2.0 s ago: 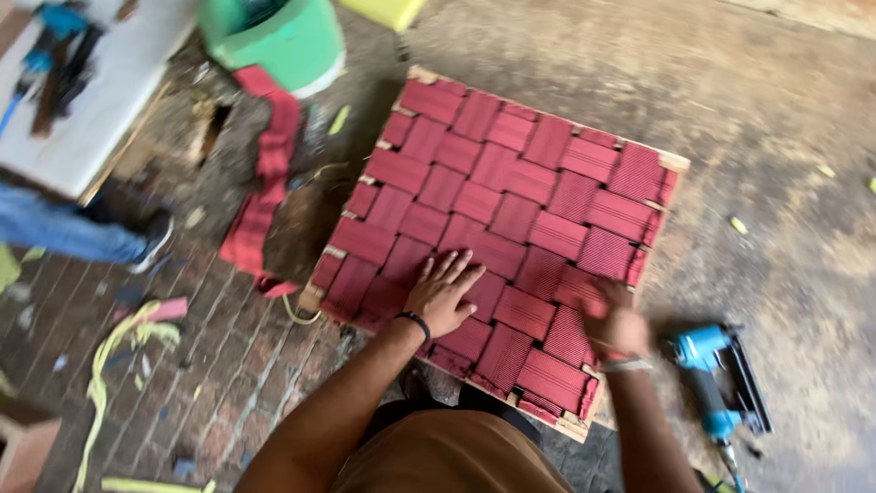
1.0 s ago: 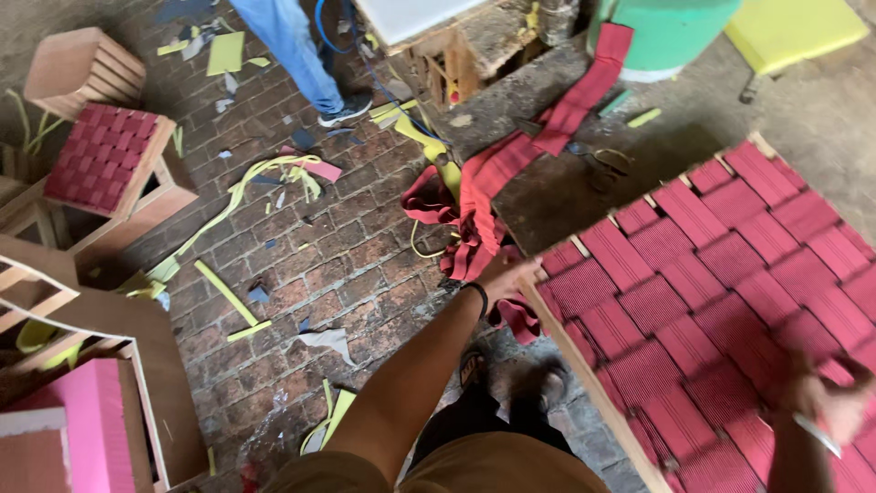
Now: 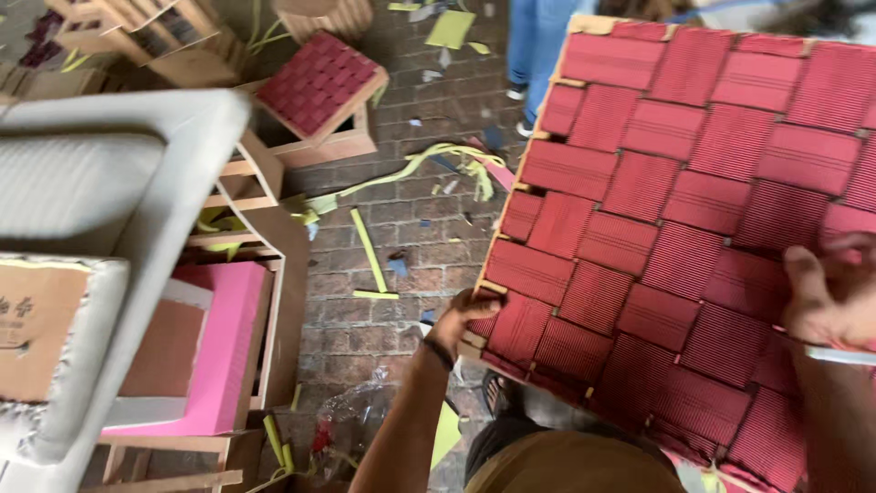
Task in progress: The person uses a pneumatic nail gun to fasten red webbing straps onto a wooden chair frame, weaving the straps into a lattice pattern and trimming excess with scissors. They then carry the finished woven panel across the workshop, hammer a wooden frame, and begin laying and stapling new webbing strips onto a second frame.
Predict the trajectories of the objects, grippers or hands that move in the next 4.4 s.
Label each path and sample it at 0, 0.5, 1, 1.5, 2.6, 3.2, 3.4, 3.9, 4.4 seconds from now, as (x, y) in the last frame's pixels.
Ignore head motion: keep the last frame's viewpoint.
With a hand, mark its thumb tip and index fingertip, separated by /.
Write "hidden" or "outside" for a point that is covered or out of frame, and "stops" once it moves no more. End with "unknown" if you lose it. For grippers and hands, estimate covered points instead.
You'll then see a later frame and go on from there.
red woven webbing panel: (698, 246) (488, 102) (402, 38) (315, 5) (315, 158) (315, 158) (315, 158) hidden hidden
left hand: (496, 307)/(502, 295) (370, 209)/(370, 214) (338, 138)/(339, 153) (267, 90)/(276, 104) outside outside outside outside outside
right hand: (796, 250)/(814, 257) (507, 90)/(529, 76) (413, 17)/(426, 15) outside outside outside outside outside outside

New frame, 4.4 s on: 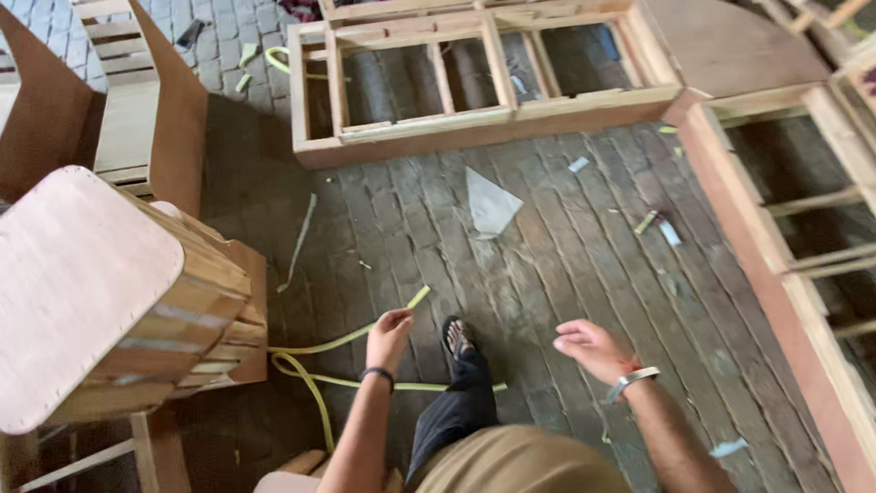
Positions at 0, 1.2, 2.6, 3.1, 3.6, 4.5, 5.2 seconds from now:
bare wooden trapezoid frame: (422, 75) (406, 70) (404, 54) (382, 31) (373, 50) (388, 47) (390, 48)
left hand: (413, 312)/(413, 304) (403, 147)/(404, 148) (383, 140)/(384, 144) (354, 73)/(355, 78) (342, 79)/(345, 83) (360, 136)/(350, 141) (358, 141)/(351, 147)
right hand: (558, 344)/(560, 331) (433, 141)/(435, 133) (415, 151)/(419, 151) (360, 114)/(366, 123) (342, 120)/(357, 127) (351, 134)/(359, 137) (347, 129)/(353, 133)

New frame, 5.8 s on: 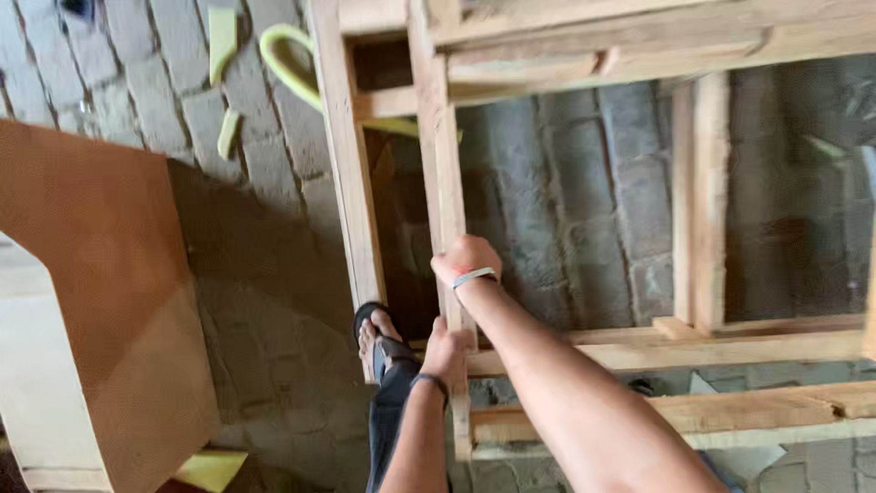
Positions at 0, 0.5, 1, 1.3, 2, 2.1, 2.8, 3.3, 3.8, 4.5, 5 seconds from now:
bare wooden trapezoid frame: (671, 240) (859, 288) outside outside hidden hidden hidden outside outside outside outside
left hand: (473, 325)/(467, 314) (464, 310)/(459, 322) (568, 411)/(552, 432) outside outside outside outside outside outside outside outside
right hand: (441, 255)/(453, 256) (642, 400)/(652, 374) (762, 483)/(772, 484) outside outside outside outside outside outside outside outside

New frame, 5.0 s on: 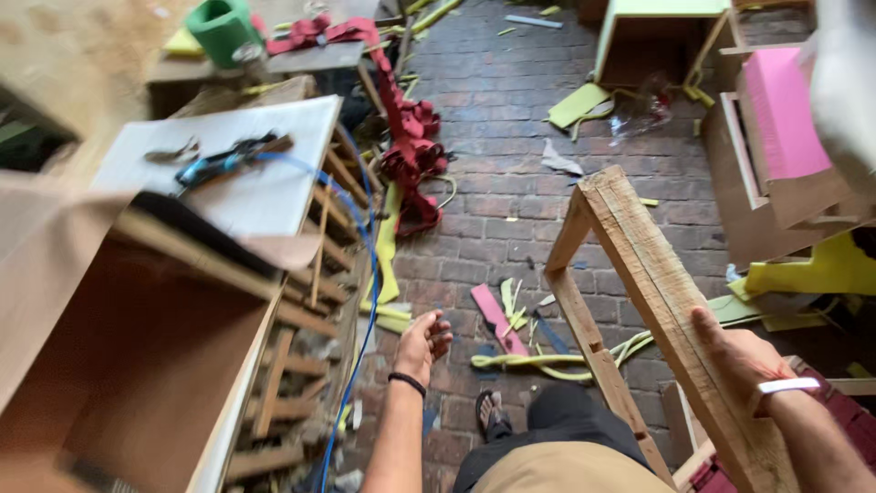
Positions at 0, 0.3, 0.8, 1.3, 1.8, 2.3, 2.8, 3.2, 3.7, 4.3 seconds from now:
bare wooden trapezoid frame: (650, 336) (624, 253) (584, 133) (588, 87) (564, 70) outside outside outside outside outside
left hand: (429, 317)/(438, 315) (441, 194)/(450, 194) (425, 94)/(432, 98) (437, 17)/(443, 21) outside outside outside outside outside outside
right hand: (696, 313)/(704, 353) (663, 206)/(663, 252) (608, 49)/(618, 88) outside/(584, 9) outside outside outside outside outside outside

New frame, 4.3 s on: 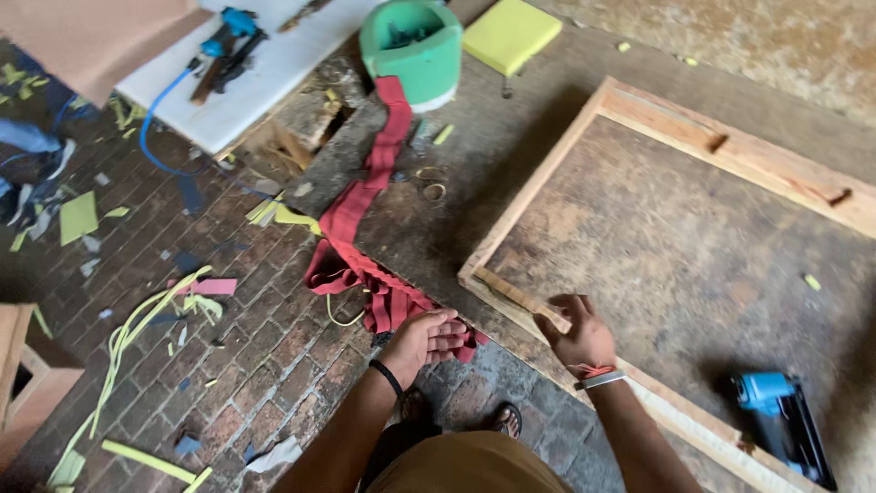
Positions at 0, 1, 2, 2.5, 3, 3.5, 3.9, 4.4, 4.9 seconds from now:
bare wooden trapezoid frame: (698, 281) hidden hidden (714, 288) (714, 288) (714, 288) (681, 295) (670, 299) (790, 111)
wooden-handled hammer: (212, 74) (212, 74) (145, 50) (175, 151) (287, 339) outside outside outside outside
left hand: (440, 313)/(455, 315) (142, 234)/(191, 220) (117, 166)/(148, 169) (169, 166)/(201, 176) (286, 397)/(309, 384) (436, 485)/(450, 482) (587, 423)/(611, 389) (592, 400)/(601, 373) outside
right hand: (534, 316)/(552, 301) (267, 235)/(280, 224) (168, 109)/(183, 109) (219, 215)/(244, 198) (280, 398)/(313, 398) outside outside outside (814, 434)/(825, 423)

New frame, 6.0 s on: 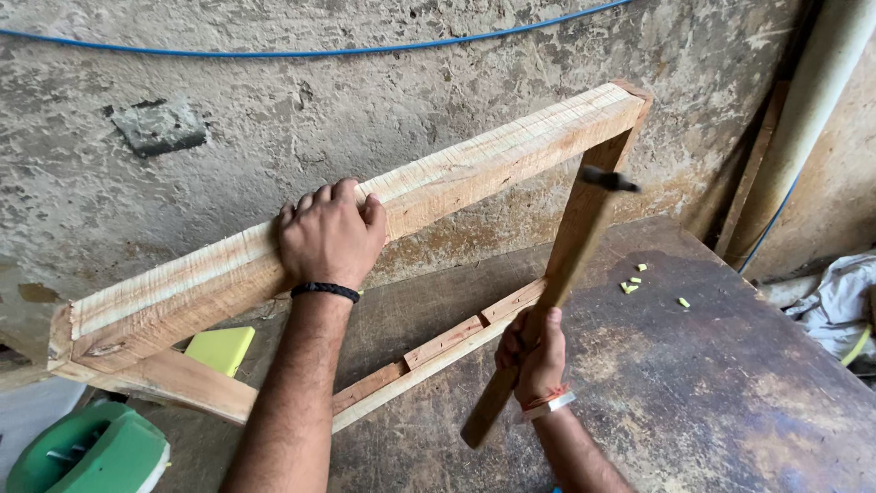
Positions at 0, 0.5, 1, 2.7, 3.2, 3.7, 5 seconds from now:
bare wooden trapezoid frame: (383, 281) (375, 282) (371, 281) hidden hidden (355, 278) (406, 378)
wooden-handled hammer: (545, 304) (500, 300) (475, 288) (477, 478) (459, 479) (518, 478) outside
left hand: (368, 199)/(345, 192) (441, 161)/(410, 171) (427, 157)/(398, 169) unknown
right hand: (560, 310)/(520, 327) (504, 312)/(489, 331) (475, 303)/(464, 323) (458, 458)/(461, 460) (449, 492)/(448, 466) outside/(504, 474) outside

